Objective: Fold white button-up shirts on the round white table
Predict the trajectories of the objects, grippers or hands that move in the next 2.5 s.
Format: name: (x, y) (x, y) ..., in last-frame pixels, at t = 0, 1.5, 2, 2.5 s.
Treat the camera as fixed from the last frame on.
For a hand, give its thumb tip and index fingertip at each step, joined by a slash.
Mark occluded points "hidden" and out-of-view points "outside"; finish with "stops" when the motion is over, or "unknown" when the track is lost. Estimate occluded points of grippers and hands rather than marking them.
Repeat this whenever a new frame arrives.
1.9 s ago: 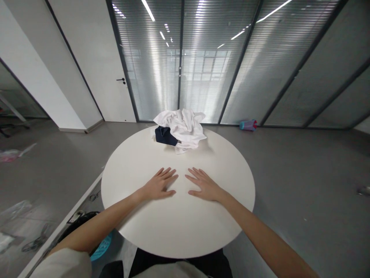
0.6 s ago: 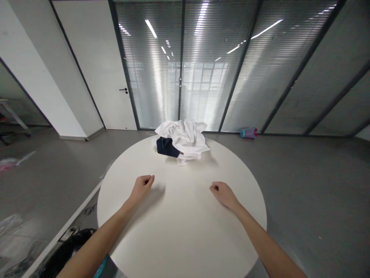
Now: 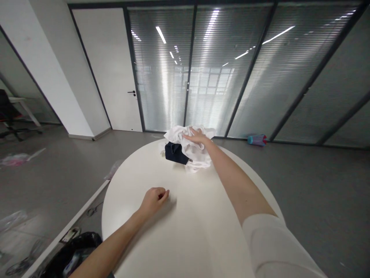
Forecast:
white button-up shirt: (193, 145) hidden (243, 166) (190, 189)
left hand: (168, 191)/(159, 200) (170, 193)/(162, 204) (186, 195)/(190, 172) (179, 182)/(171, 171)

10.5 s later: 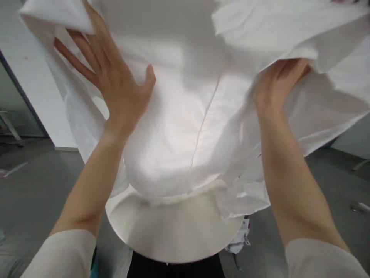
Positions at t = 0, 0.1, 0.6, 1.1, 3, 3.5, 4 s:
white button-up shirt: (191, 108) (193, 108) (189, 210) (183, 206) (197, 205) (204, 201) (198, 195)
left hand: (158, 74)/(105, 15) (124, 35)/outside (162, 150)/(150, 133) (167, 160)/(162, 151) (215, 163)/(218, 161) (233, 169)/(233, 170) (204, 163)/(212, 167)
right hand: (297, 41)/(272, 32) (330, 20)/(300, 6) (217, 137)/(220, 130) (204, 153)/(206, 153) (243, 203)/(243, 202) (273, 187)/(274, 192) (218, 146)/(212, 149)

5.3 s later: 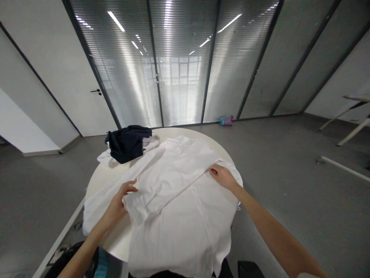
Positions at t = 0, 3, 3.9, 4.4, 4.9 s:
white button-up shirt: (179, 202) (185, 195) (185, 189) stops
left hand: (136, 198)/(136, 184) (150, 236)/(166, 232) (173, 241)/(182, 218) (91, 230)/(89, 216) (72, 207)/(78, 211)
right hand: (210, 170)/(211, 174) (211, 167)/(213, 170) (192, 145)/(195, 140) (193, 145)/(195, 140) (189, 146)/(189, 145)

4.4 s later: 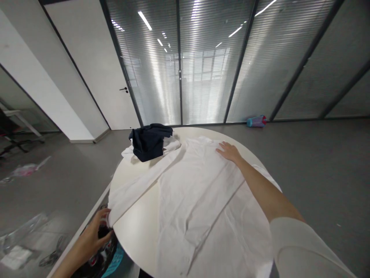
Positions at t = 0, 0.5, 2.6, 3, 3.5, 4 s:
white button-up shirt: (205, 202) (207, 203) (208, 202) (217, 205) (212, 205) (217, 217)
left hand: (112, 223)/(111, 209) (98, 200)/(103, 205) (178, 142)/(179, 139) (205, 221)/(215, 212) (197, 185)/(198, 177) (165, 177)/(178, 160)
right hand: (217, 149)/(220, 144) (213, 151)/(213, 149) (285, 210)/(287, 216) (303, 167)/(302, 165) (306, 192)/(300, 187) (179, 148)/(171, 139)

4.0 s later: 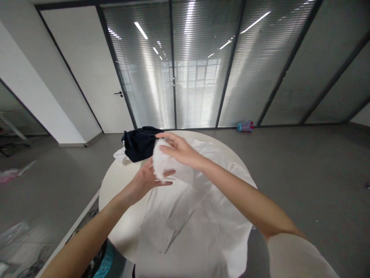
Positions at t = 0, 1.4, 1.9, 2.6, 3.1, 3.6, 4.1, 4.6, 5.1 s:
white button-up shirt: (194, 205) (191, 198) (200, 191) (197, 188) (196, 186) (180, 182) (180, 182) (180, 182) (181, 201)
dark navy garment: (140, 143) (140, 143) (140, 143) (140, 143) (140, 143) (142, 138) (158, 131) (189, 144) (221, 158)
left hand: (149, 169)/(163, 157) (184, 163)/(182, 155) (181, 163)/(180, 155) (181, 162)/(178, 153) (179, 159)/(178, 154) (136, 130)/(130, 133) (161, 121)/(163, 116) (155, 161)/(155, 150) (139, 151)/(139, 151)
right hand: (162, 145)/(157, 138) (296, 131)/(294, 132) (329, 175)/(319, 168) (212, 154)/(213, 148) (218, 149)/(221, 145) (198, 155)/(196, 153) (175, 146)/(176, 133) unknown

